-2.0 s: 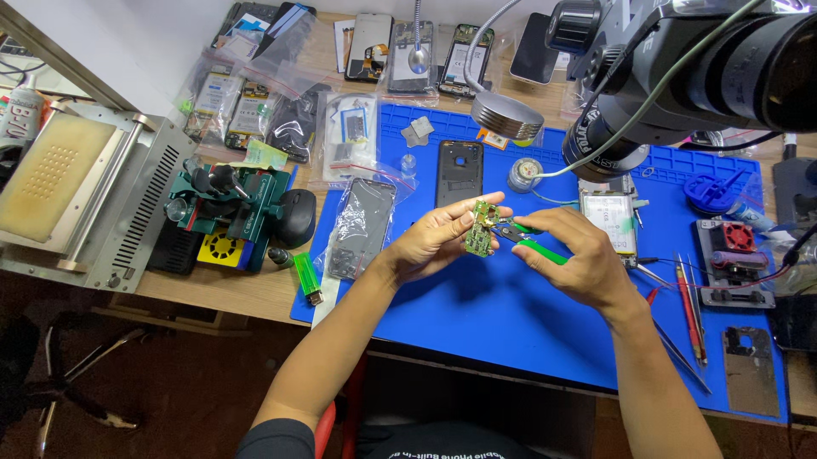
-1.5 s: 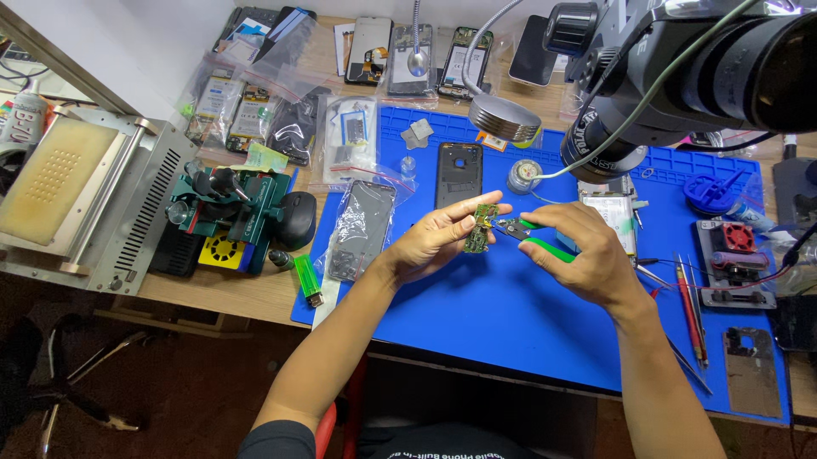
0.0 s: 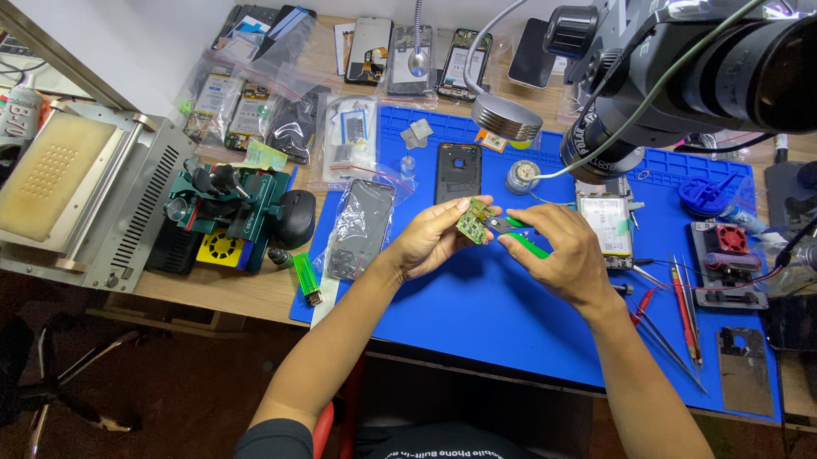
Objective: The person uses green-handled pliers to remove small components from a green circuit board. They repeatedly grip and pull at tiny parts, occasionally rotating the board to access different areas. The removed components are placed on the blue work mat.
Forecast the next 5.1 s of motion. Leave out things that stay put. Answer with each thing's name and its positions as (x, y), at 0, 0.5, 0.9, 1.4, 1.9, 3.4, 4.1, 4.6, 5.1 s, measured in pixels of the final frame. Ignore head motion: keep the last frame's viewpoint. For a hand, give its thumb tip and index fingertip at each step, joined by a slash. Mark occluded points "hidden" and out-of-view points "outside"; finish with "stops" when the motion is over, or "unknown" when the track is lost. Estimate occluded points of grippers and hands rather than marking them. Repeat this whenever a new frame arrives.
green circuit board: (475, 222) (476, 223) (479, 225) (479, 243) (474, 256) (474, 250) (476, 250) (476, 249) (479, 236)
green-handled pliers: (518, 235) (518, 236) (518, 237) (512, 246) (508, 257) (512, 253) (513, 249) (513, 251) (537, 248)
left hand: (467, 202)/(490, 198) (469, 205)/(490, 198) (471, 206)/(491, 199) (485, 224)/(489, 212) (487, 240)/(488, 235) (485, 231)/(485, 228) (487, 231)/(487, 227) (487, 232)/(488, 228) (478, 219)/(481, 215)
right hand: (499, 236)/(504, 212) (498, 235)/(502, 211) (498, 238)/(503, 216) (496, 251)/(515, 234) (494, 263)/(510, 248) (499, 256)/(515, 242) (498, 253)/(509, 232) (496, 254)/(514, 241) (514, 261)/(527, 230)

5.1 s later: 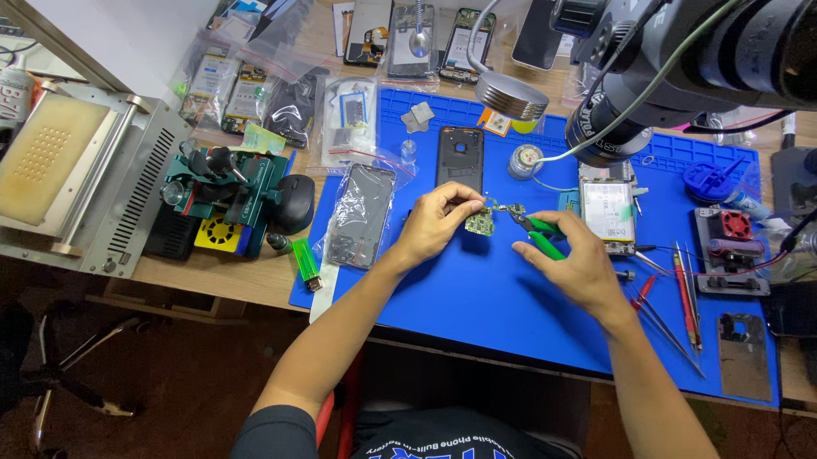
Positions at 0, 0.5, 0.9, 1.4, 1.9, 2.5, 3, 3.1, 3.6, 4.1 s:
green circuit board: (480, 221) (498, 217) (498, 215) (500, 217) (492, 224) (495, 216) stops
green-handled pliers: (539, 233) (528, 230) (527, 233) (537, 229) (532, 227) (541, 221) (536, 213) (536, 213) (528, 214) (525, 215)
left hand: (480, 204)/(483, 200) (489, 209)/(490, 199) (492, 213)/(493, 209) (495, 217)/(496, 214) (487, 205)/(495, 202) (494, 221)/(504, 202) (494, 229)/(503, 197) (493, 224)/(502, 200) (503, 240)/(504, 199) (498, 230)/(499, 203)
right hand: (516, 246)/(529, 215) (503, 231)/(518, 214) (504, 231)/(518, 215) (511, 226)/(523, 215) (509, 226)/(518, 211) (517, 215)/(529, 203) (511, 220)/(519, 204) (511, 219)/(518, 204) (505, 217)/(514, 201) (504, 217)/(516, 195)

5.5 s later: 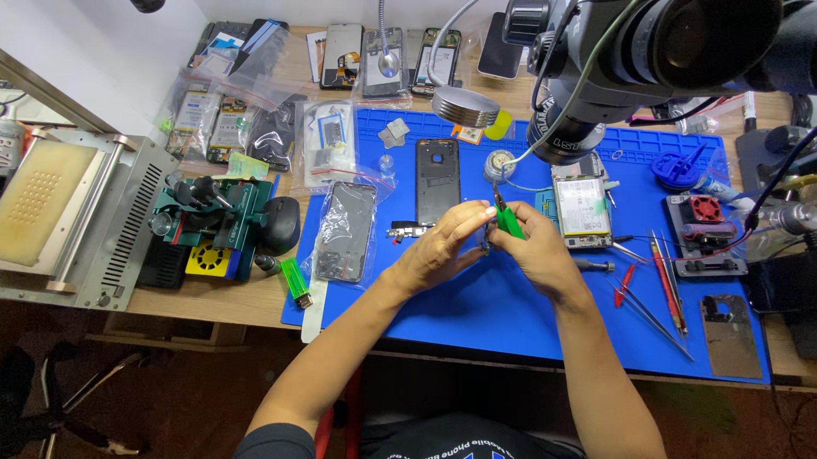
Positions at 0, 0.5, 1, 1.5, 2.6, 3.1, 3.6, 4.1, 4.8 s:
green circuit board: (486, 237) (459, 202) (438, 192) (463, 205) (473, 210) (473, 208) (474, 208) (451, 197) (455, 197)
green-handled pliers: (507, 218) (521, 221) (513, 213) (538, 218) (518, 206) (520, 204) (520, 207) (503, 217) (492, 213)
left hand: (488, 246)/(494, 212) (477, 224)/(449, 170) (437, 195)/(439, 171) (456, 203)/(455, 184) (453, 198)/(469, 190) (451, 199)/(472, 190) (466, 216)/(474, 191) (451, 207)/(447, 187) (441, 195)/(457, 169)
right hand: (485, 234)/(492, 215) (504, 227)/(507, 210) (502, 222)/(505, 205) (518, 216)/(521, 205) (495, 209)/(497, 198) (499, 209)/(502, 196) (495, 210)/(499, 199) (490, 215)/(493, 185) (487, 216)/(478, 191)

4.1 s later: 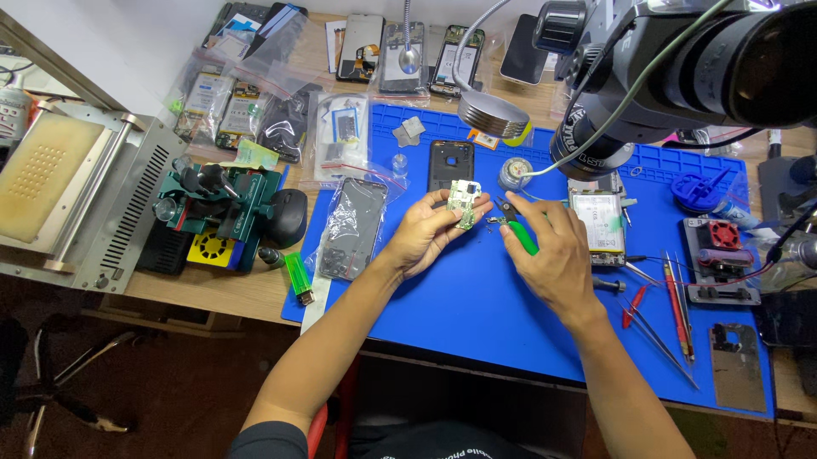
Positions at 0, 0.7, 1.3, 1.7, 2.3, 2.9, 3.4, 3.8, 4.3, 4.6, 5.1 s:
green circuit board: (463, 203) (467, 204) (469, 207) (470, 208) (471, 208) (470, 219) (468, 215) (468, 216) (468, 218) (469, 223) (466, 216)
left hand: (463, 214)/(460, 192) (454, 201)/(471, 175) (459, 200)/(476, 181) (461, 202)/(478, 183) (462, 203)/(480, 185) (466, 211)/(480, 199) (459, 203)/(481, 197) (460, 206)/(482, 199) (461, 207)/(481, 202) (465, 212)/(483, 206) (456, 203)/(480, 196)
right hand: (503, 226)/(509, 194) (500, 226)/(492, 199) (508, 229)/(493, 204) (510, 227)/(493, 203) (509, 228)/(496, 207) (513, 238)/(491, 217) (517, 237)/(502, 208) (512, 239)/(496, 214) (510, 240)/(493, 219) (515, 243)/(496, 222) (516, 240)/(501, 213)

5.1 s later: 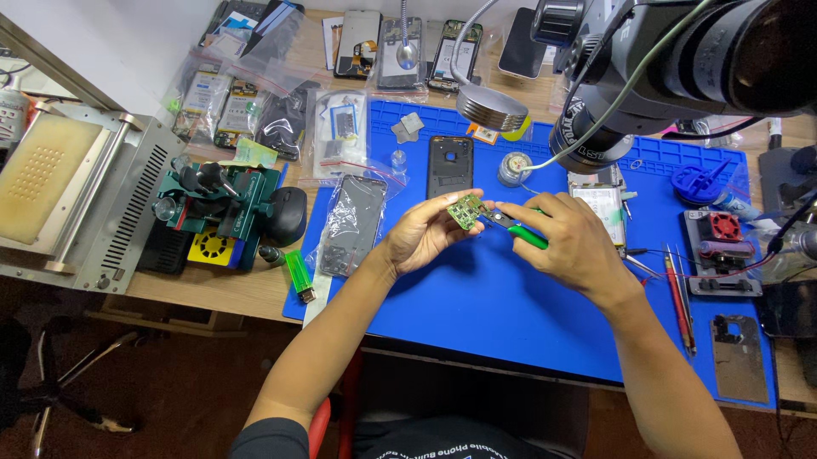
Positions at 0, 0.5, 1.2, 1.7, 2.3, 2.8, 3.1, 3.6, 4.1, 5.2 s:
green-handled pliers: (518, 228) (514, 230) (515, 230) (516, 226) (520, 232) (515, 233) (513, 232) (501, 234) (507, 234) (534, 225)
left hand: (455, 198)/(479, 191) (457, 201)/(480, 193) (462, 202)/(481, 199) (471, 208)/(481, 186) (447, 187)/(485, 181) (452, 194)/(485, 183) (459, 197)/(485, 182) (477, 217)/(469, 177) (472, 219)/(473, 182) (470, 208)/(471, 172)
right hand: (515, 235)/(500, 208) (513, 234)/(495, 211) (515, 239)/(499, 217) (515, 235)/(499, 214) (520, 234)/(505, 207) (513, 235)/(500, 209) (515, 235)/(501, 211) (499, 239)/(488, 215) (502, 239)/(485, 219) (517, 229)/(521, 204)

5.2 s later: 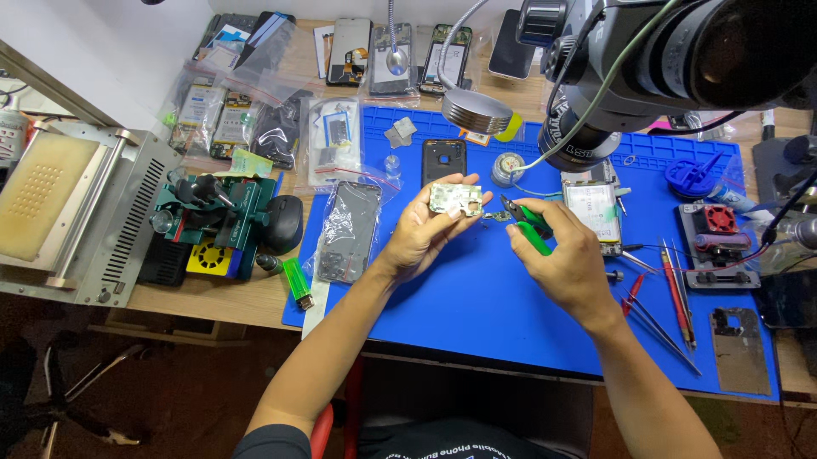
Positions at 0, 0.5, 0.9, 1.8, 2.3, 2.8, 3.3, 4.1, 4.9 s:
green-handled pliers: (527, 224) (512, 245) (496, 236) (493, 228) (491, 227) (487, 227) (486, 222) (487, 220) (508, 228)
left hand: (464, 210)/(464, 174) (447, 199)/(440, 178) (457, 201)/(454, 186) (465, 206)/(472, 188) (467, 206)/(472, 186) (459, 206)/(469, 188) (458, 204)/(469, 185) (457, 202)/(470, 186) (456, 204)/(459, 180)
right hand: (511, 229)/(514, 204) (489, 247)/(491, 223) (488, 249)/(487, 206) (484, 232)/(494, 209) (483, 230)/(490, 211) (485, 226)/(489, 210) (479, 225)/(485, 205) (482, 223)/(487, 204) (496, 233)/(505, 205)

